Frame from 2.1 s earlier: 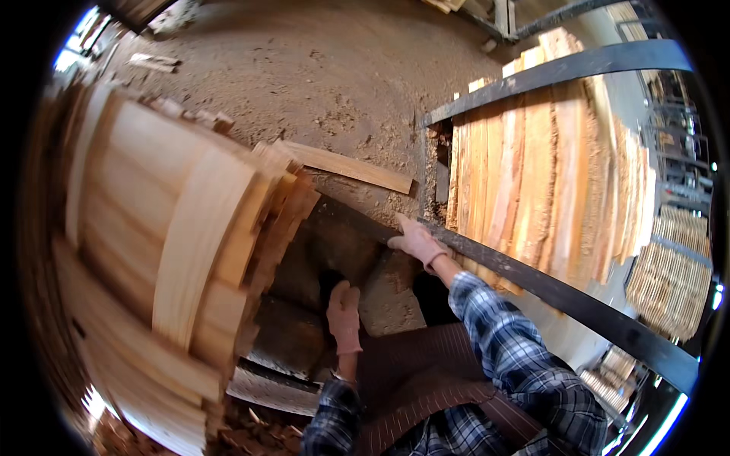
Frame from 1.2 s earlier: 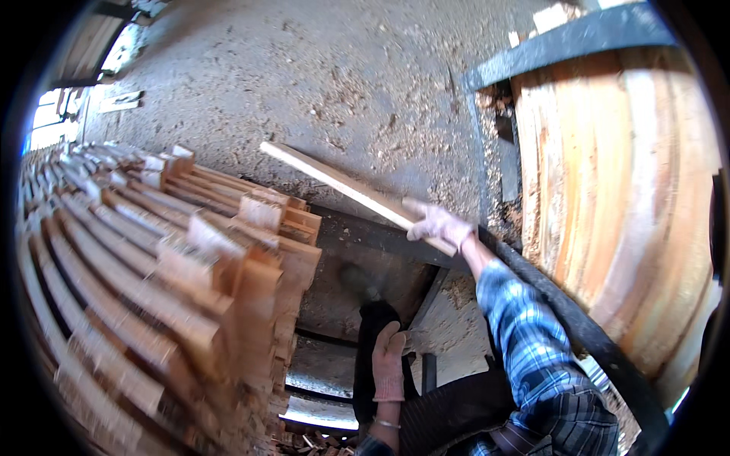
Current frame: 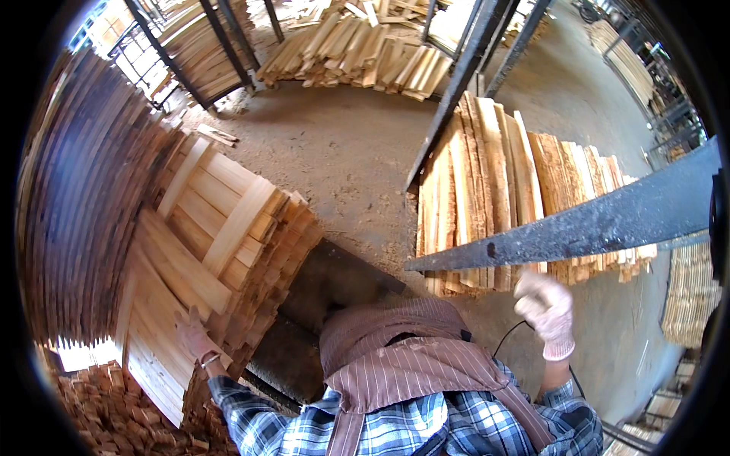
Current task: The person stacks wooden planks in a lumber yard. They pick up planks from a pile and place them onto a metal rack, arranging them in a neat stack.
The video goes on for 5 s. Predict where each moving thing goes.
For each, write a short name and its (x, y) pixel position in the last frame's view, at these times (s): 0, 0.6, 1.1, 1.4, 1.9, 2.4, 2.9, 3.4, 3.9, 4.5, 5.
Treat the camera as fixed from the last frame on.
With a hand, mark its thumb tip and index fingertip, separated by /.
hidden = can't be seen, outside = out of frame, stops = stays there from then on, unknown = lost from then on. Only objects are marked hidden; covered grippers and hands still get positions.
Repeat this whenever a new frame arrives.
metal cart loaded with rough planks: (519, 199) (525, 203) (523, 194) (515, 178) (501, 174) (486, 158) (474, 153) (454, 127) (451, 120) (459, 122) (461, 125)
left hand: (197, 307)/(175, 307) (500, 273)/(494, 215) (441, 196)/(454, 205) (479, 244)/(472, 203) (477, 241)/(477, 199) (443, 193)/(443, 153) (382, 128)/(380, 101) (293, 107)/(283, 78) (258, 196)/(244, 181) (278, 204)/(258, 191) (286, 205)/(264, 193)
right hand: (512, 307)/(521, 279) (491, 259)/(529, 196) (516, 220)/(500, 143) (477, 225)/(476, 184) (466, 216)/(478, 162) (423, 163)/(444, 108) (343, 96)/(360, 51) (279, 51)/(291, 48) (260, 24)/(263, 20) (259, 31)/(276, 14) (275, 15)/(264, 18)

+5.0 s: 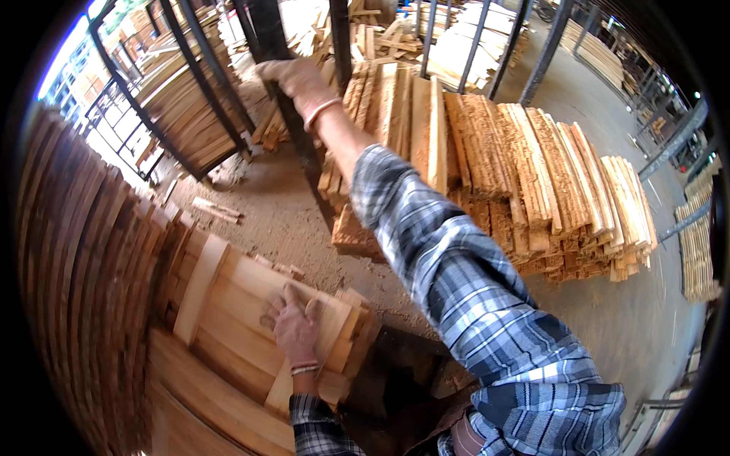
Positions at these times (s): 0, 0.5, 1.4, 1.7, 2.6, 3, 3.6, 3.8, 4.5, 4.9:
metal cart loaded with rough planks: (485, 171) (459, 163) (452, 155) (449, 154) (478, 192) stops
left hand: (317, 300)/(286, 287) (304, 291)/(275, 276) (312, 283)/(286, 269) (306, 277)/(282, 266) outside (315, 417)/(294, 409) (271, 277)/(261, 263) (356, 242)/(346, 226) (578, 262)/(570, 257) (620, 247)/(609, 243)
right hand: (267, 69)/(254, 73) (258, 105)/(262, 84) (249, 114)/(257, 104) (251, 111)/(258, 106) (453, 291)/(431, 268) (532, 338)/(528, 321) (509, 341)/(510, 321) (543, 352)/(543, 340) (596, 377)/(593, 374) (632, 337)/(626, 338)

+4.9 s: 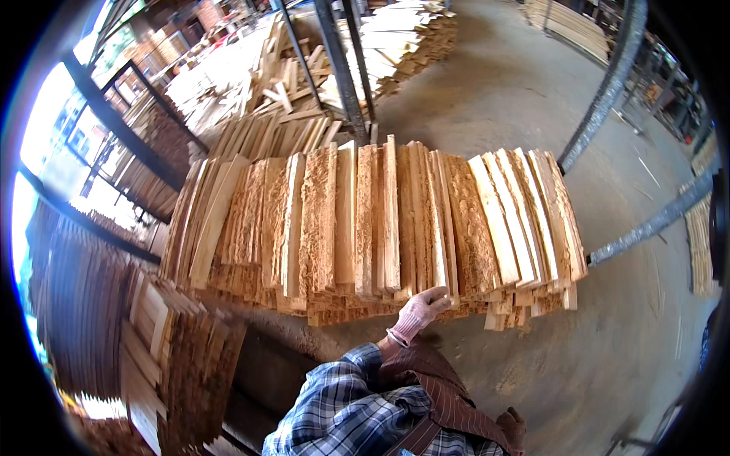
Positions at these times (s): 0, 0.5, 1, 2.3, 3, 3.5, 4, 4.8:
metal cart loaded with rough planks: (371, 228) (371, 228) (377, 243) (366, 217) (366, 217) (247, 236) (259, 240) (256, 240)
left hand: (448, 301)/(443, 291) (460, 320)/(451, 314) (423, 393)/(418, 391) (341, 402)/(337, 397) (198, 394)/(195, 392) (158, 338)/(154, 337) (165, 330)/(161, 331) (164, 335)/(161, 333)
right hand: (503, 411)/(503, 407) (629, 269)/(620, 264) (637, 200)/(630, 209) (561, 275)/(558, 277) (197, 260)/(191, 239) (88, 234)/(88, 213) (98, 210)/(96, 207) (96, 201)/(96, 201)

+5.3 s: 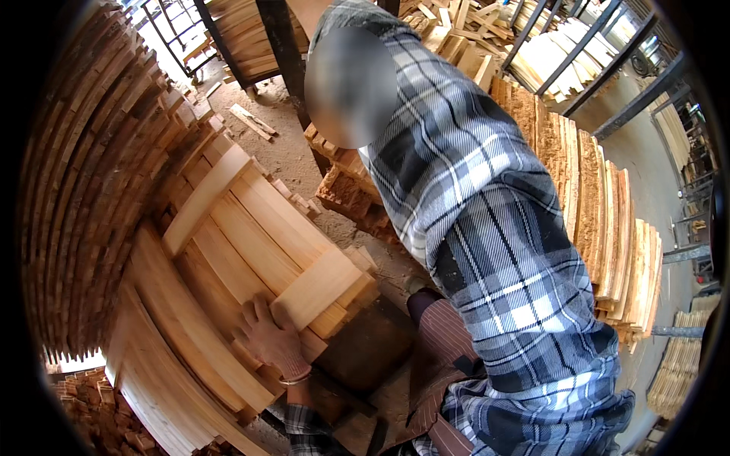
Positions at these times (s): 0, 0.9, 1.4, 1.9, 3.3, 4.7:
metal cart loaded with rough planks: (519, 194) (395, 127) (492, 163) stops
thin wooden slat: (182, 382) (182, 382) (182, 382) (187, 372) (198, 425) hidden
left hand: (275, 305)/(258, 297) (289, 313)/(267, 306) (287, 301)/(269, 295) (272, 424)/(232, 427) (172, 396)/(164, 392) (564, 263)/(552, 232)
right hand: outside outside (241, 75)/(234, 67) (291, 330)/(264, 301) (207, 415)/(204, 409) (573, 248)/(583, 245)

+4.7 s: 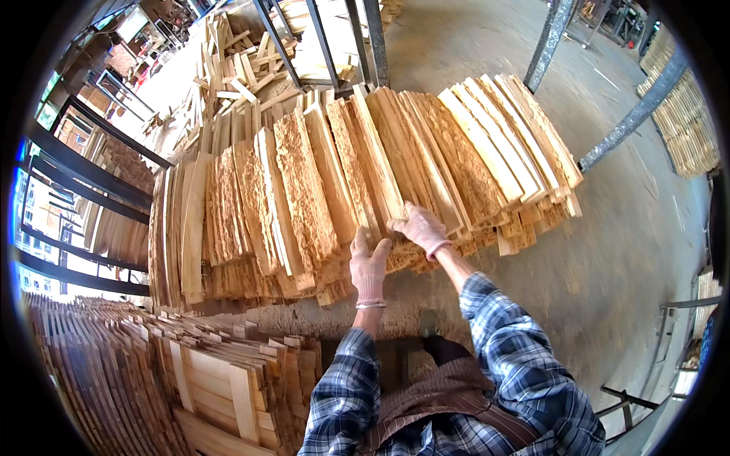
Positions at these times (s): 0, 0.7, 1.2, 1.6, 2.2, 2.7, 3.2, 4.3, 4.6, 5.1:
flat smooth wooden board: (223, 437) (223, 437) (223, 437) (223, 437) (223, 437) (225, 443) (227, 449) (230, 448) (229, 448) outside
bundle of bark-edged planks: (367, 165) (390, 234) (395, 256) (332, 312) (209, 403) (216, 403) (217, 402) (220, 396) (210, 409) (210, 409)
reddish wooden plank: hidden hidden hidden hidden hidden hidden hidden (220, 368) (212, 373) (278, 421)
left hand: (384, 246)/(357, 230) (396, 295)/(380, 288) (393, 293)/(395, 280) (359, 358)/(321, 326) (227, 411)/(229, 410) (230, 435)/(236, 438) (237, 455)/(239, 452) (244, 453)/(247, 452) (241, 452)/(247, 453) outside
right hand: (393, 218)/(408, 201) (437, 278)/(433, 275) (446, 281)/(434, 281) (379, 305)/(366, 302) (204, 384)/(207, 367) (211, 364)/(209, 353) (212, 362)/(214, 358) (200, 346)/(199, 343) (203, 382)/(194, 369) (275, 422)/(262, 431)

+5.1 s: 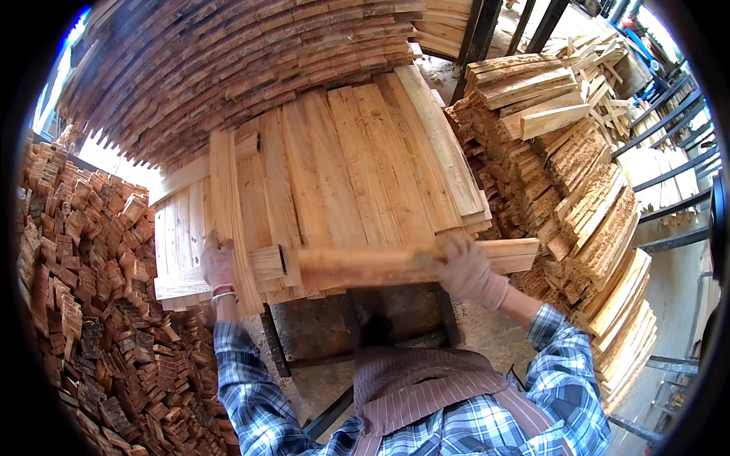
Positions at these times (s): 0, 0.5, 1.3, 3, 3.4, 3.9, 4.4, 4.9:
flat smooth wooden board: (229, 219) (227, 212) (227, 210) (349, 100) (349, 100) hidden hidden hidden
reddish wooden plank: (413, 261) (404, 261) (389, 231) (411, 225) (423, 212) stops
bundle of bark-edged planks: (619, 298) (619, 298) (619, 298) (619, 298) (619, 298) (622, 297) (616, 294) (569, 334)
left hand: (235, 236)/(225, 235) (249, 241)/(219, 233) (248, 240)/(221, 232) (285, 252)/(277, 229) (529, 315)/(530, 292) (595, 317)/(591, 292) (588, 327)/(581, 301) (557, 351)/(552, 335)
right hand: (434, 266)/(416, 253) (420, 262)/(393, 255) (379, 241)/(364, 212) (428, 253)/(424, 221) (534, 369)/(550, 356) (592, 332)/(600, 339) (593, 331)/(595, 331) (551, 360)/(541, 356)

